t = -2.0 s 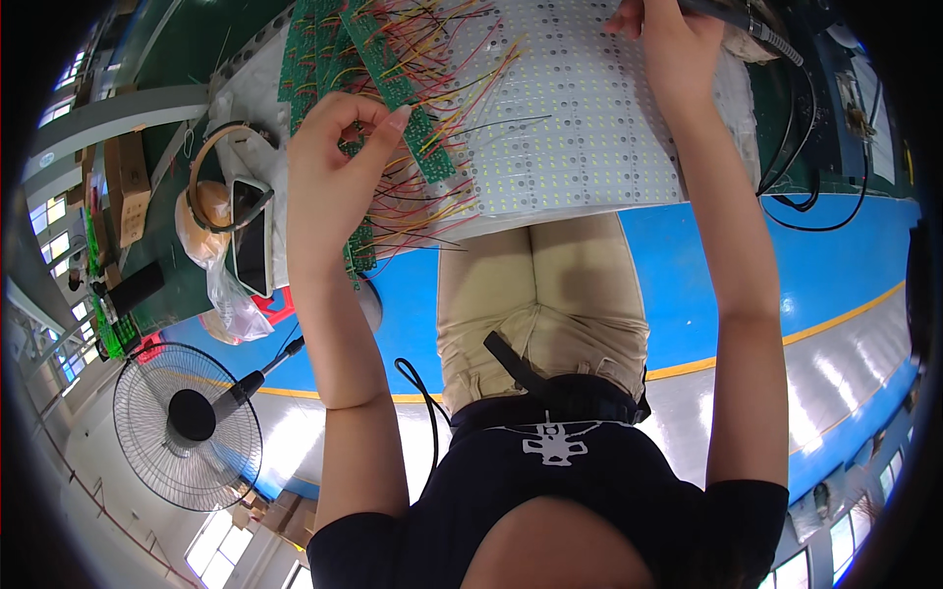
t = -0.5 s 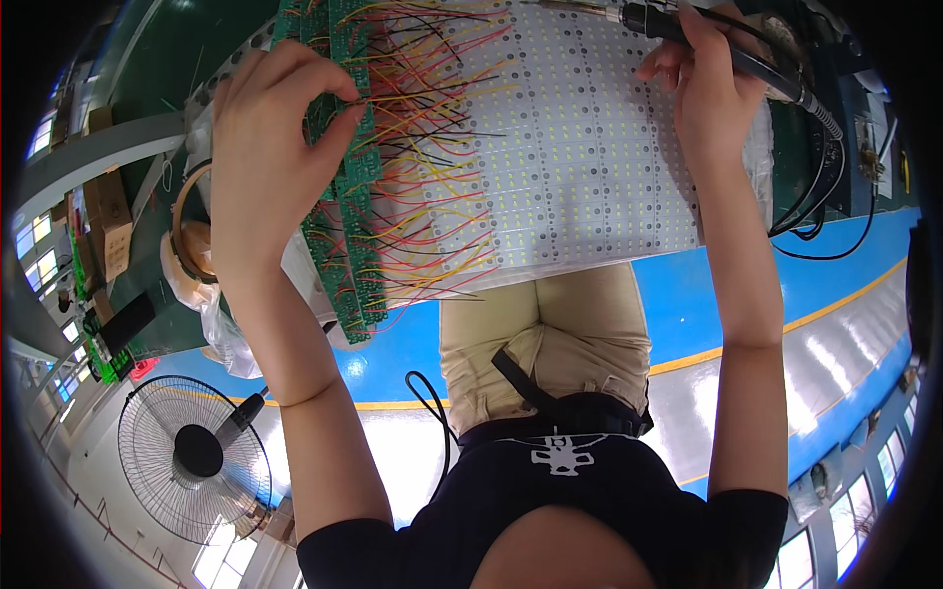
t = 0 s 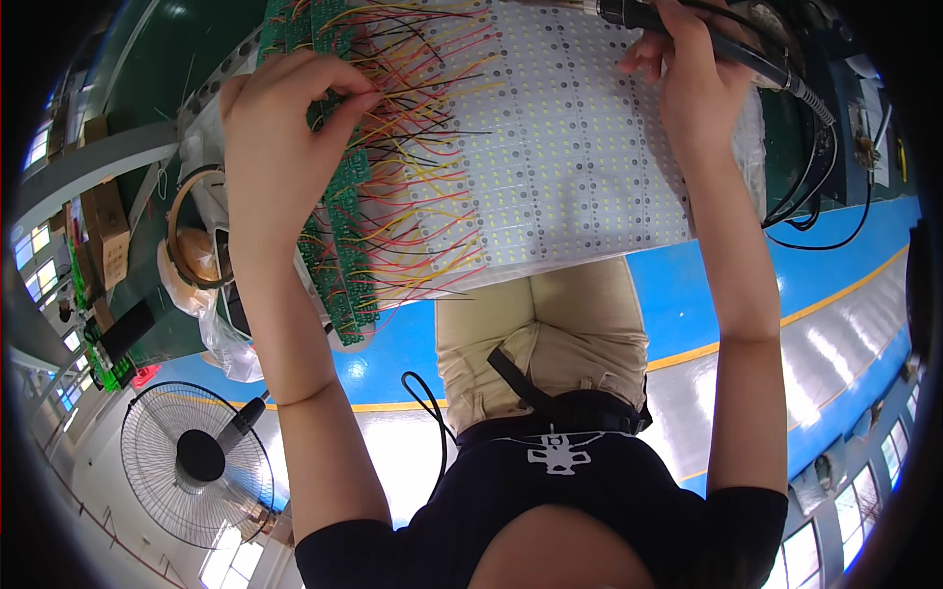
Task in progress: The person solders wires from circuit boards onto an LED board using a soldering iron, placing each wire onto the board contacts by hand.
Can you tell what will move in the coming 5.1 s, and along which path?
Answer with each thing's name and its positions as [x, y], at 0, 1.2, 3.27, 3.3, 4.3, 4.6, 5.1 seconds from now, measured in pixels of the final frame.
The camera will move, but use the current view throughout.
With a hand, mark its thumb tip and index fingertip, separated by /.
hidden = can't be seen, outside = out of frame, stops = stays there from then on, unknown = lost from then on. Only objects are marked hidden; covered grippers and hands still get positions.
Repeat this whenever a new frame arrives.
soldering iron with black handle: [670, 24] [677, 26] [671, 42] stops
yellow wire: [427, 82] [422, 83] [484, 35] stops
left hand: [363, 100]/[356, 92] [352, 108]/[342, 98] [463, 50]/[456, 44] [463, 49]/[456, 44] [468, 50]/[457, 44] [466, 49]/[457, 40] [460, 49]/[451, 49]
right hand: outside/[662, 20] outside/[658, 20] [687, 30]/[692, 29] [686, 29]/[690, 28] [686, 25]/[683, 22] [683, 24]/[679, 30] [682, 27]/[680, 38]

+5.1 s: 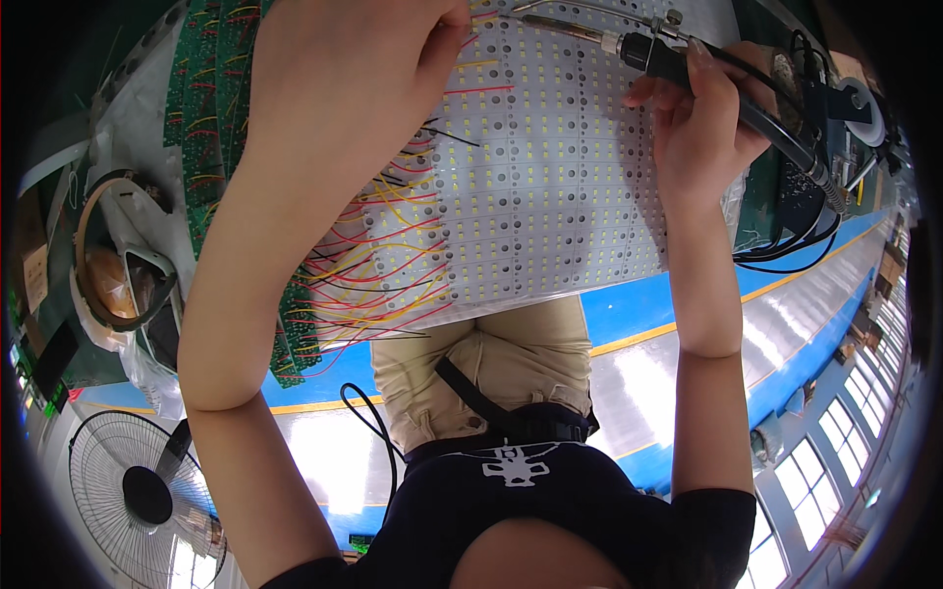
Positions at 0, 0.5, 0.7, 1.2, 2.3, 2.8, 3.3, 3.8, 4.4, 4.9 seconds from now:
yellow wire: [486, 16] [486, 17] [485, 16] [484, 16] [486, 16] outside outside hidden hidden hidden
red wire: hidden hidden hidden hidden hidden [413, 43] [410, 53] [456, 41] [471, 23] [482, 22]
left hand: [447, 33]/[436, 32] [447, 37]/[436, 35] [438, 31]/[429, 30] [444, 32]/[435, 28] [446, 34]/[437, 30] [349, 1]/outside [325, 95]/[333, 71] [417, 75]/[412, 59] [438, 54]/[435, 39] [444, 51]/[434, 38]
right hand: [703, 59]/[697, 68] [710, 61]/[706, 68] [709, 61]/[704, 70] [714, 60]/[706, 70] [717, 61]/[713, 66] [719, 57]/[714, 52] [713, 59]/[705, 50] [713, 62]/[699, 51] [712, 58]/[701, 53] [711, 62]/[704, 63]

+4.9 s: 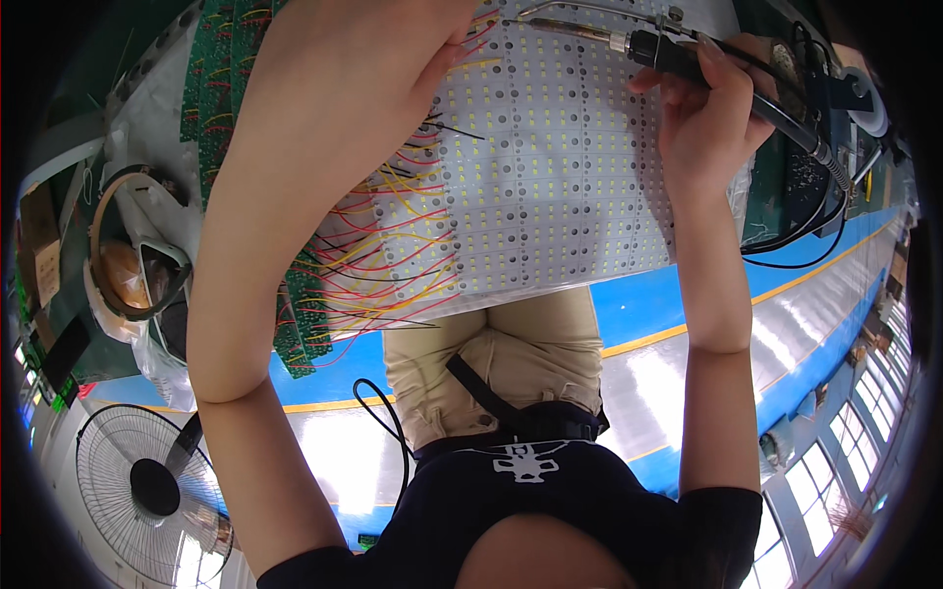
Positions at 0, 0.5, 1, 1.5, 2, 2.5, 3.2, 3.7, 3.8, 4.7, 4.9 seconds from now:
left hand: [451, 50]/[441, 37] [453, 49]/[439, 41] [431, 45]/[425, 45] [438, 47]/[421, 50] [436, 55]/[426, 54] [443, 42]/[430, 49] stops

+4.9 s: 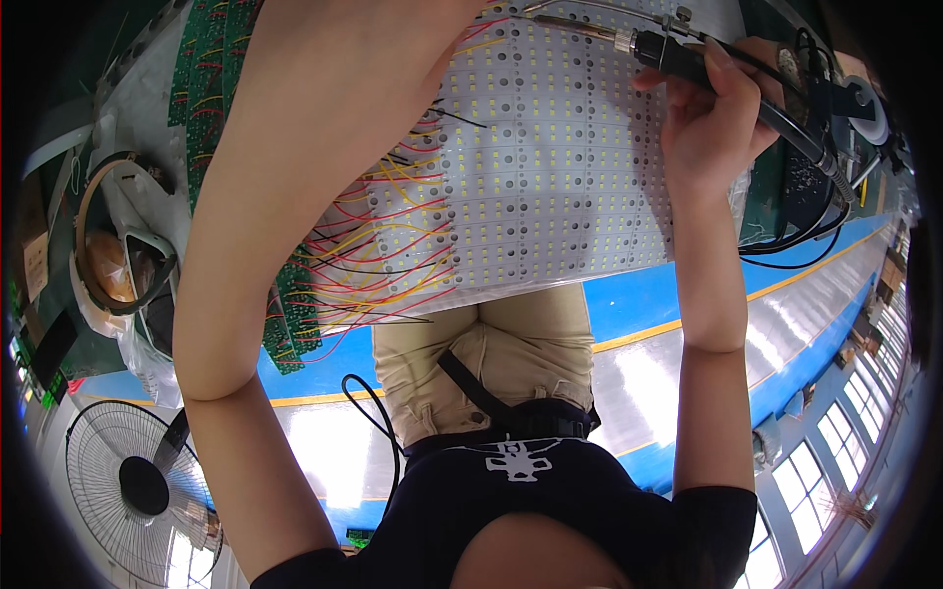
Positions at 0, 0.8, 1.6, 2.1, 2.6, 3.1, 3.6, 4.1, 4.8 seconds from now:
red wire: [491, 22] [492, 21] [451, 8] stops
yellow wire: hidden hidden hidden [407, 66] [398, 83] [406, 75] [459, 34] [480, 26] [486, 26]
left hand: [450, 32]/[429, 34] [451, 30]/[430, 33] [453, 30]/[443, 23] [225, 71]/[241, 44] [286, 127]/[292, 109] [344, 111]/[336, 98] [390, 63]/[394, 46] [436, 39]/[441, 21] [438, 43]/[443, 25]
right hand: [727, 63]/[717, 61] [724, 64]/[711, 60] [732, 62]/[727, 64] [718, 52]/[718, 47] [704, 43]/[701, 42] [704, 41]/[694, 52] [699, 41]/[691, 57] [714, 55]/[711, 51] [719, 59]/[719, 54]

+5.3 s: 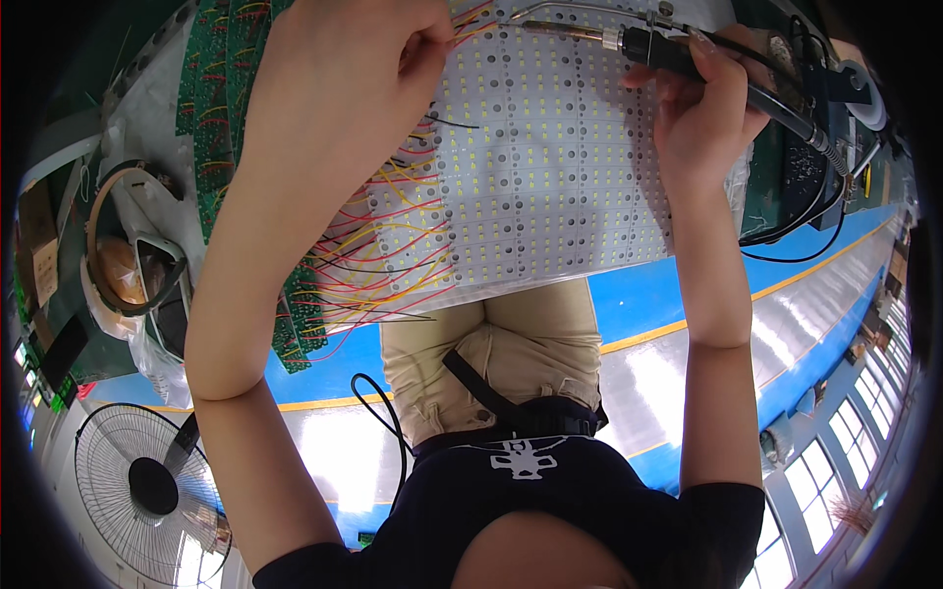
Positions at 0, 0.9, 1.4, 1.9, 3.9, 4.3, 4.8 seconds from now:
yellow wire: [474, 29] [475, 30] [473, 31] [475, 31] [476, 31] [473, 24] [429, 40]
left hand: [429, 51]/[435, 34] [428, 52]/[437, 33] [426, 49]/[435, 30] [426, 51]/[436, 32] [436, 51]/[435, 42] [428, 50]/[429, 37] [281, 138]/[290, 112]
right hand: [705, 50]/[702, 43] [705, 51]/[698, 51] [706, 51]/[699, 60] [696, 51]/[693, 72] [700, 58]/[693, 62] [703, 54]/[696, 55] [697, 47]/[693, 47]

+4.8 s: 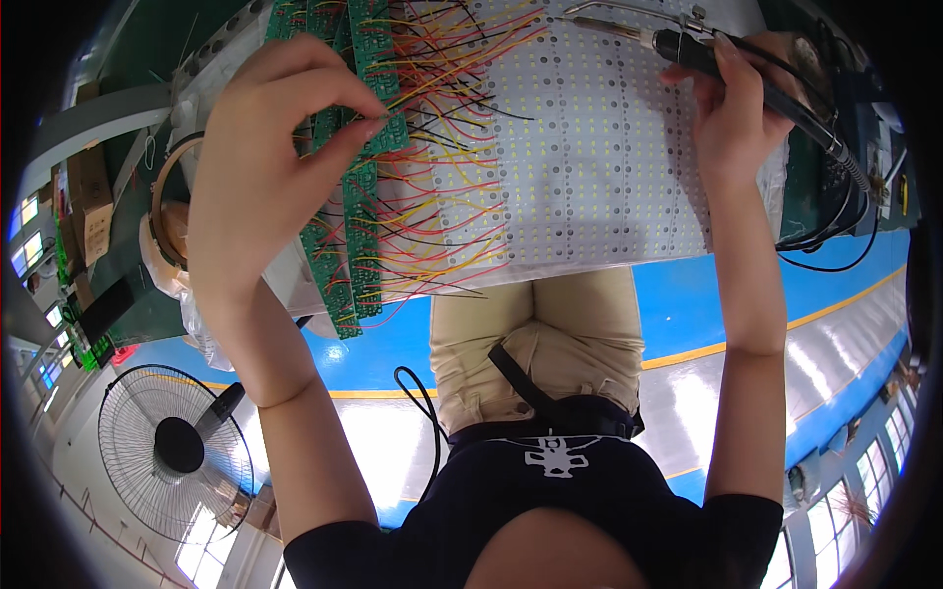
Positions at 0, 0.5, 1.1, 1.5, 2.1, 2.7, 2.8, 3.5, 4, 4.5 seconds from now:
red wire: hidden [442, 122] [443, 120] [463, 107] [521, 87] [525, 45] [522, 48] stops
left hand: [349, 124]/[359, 100] [376, 114]/[375, 93] [392, 119]/[383, 104] [421, 117]/[409, 102] [476, 90]/[474, 77] [484, 59]/[493, 45] [485, 61]/[494, 47] [485, 72]/[492, 57] stops
right hand: [725, 49]/[722, 50] [714, 44]/[712, 55] [706, 41]/[706, 60] [703, 37]/[706, 61] [705, 41]/[707, 62] [724, 58]/[725, 53] [734, 62]/[735, 56] [742, 68]/[733, 67] [717, 61]/[727, 57] [712, 62]/[727, 54]

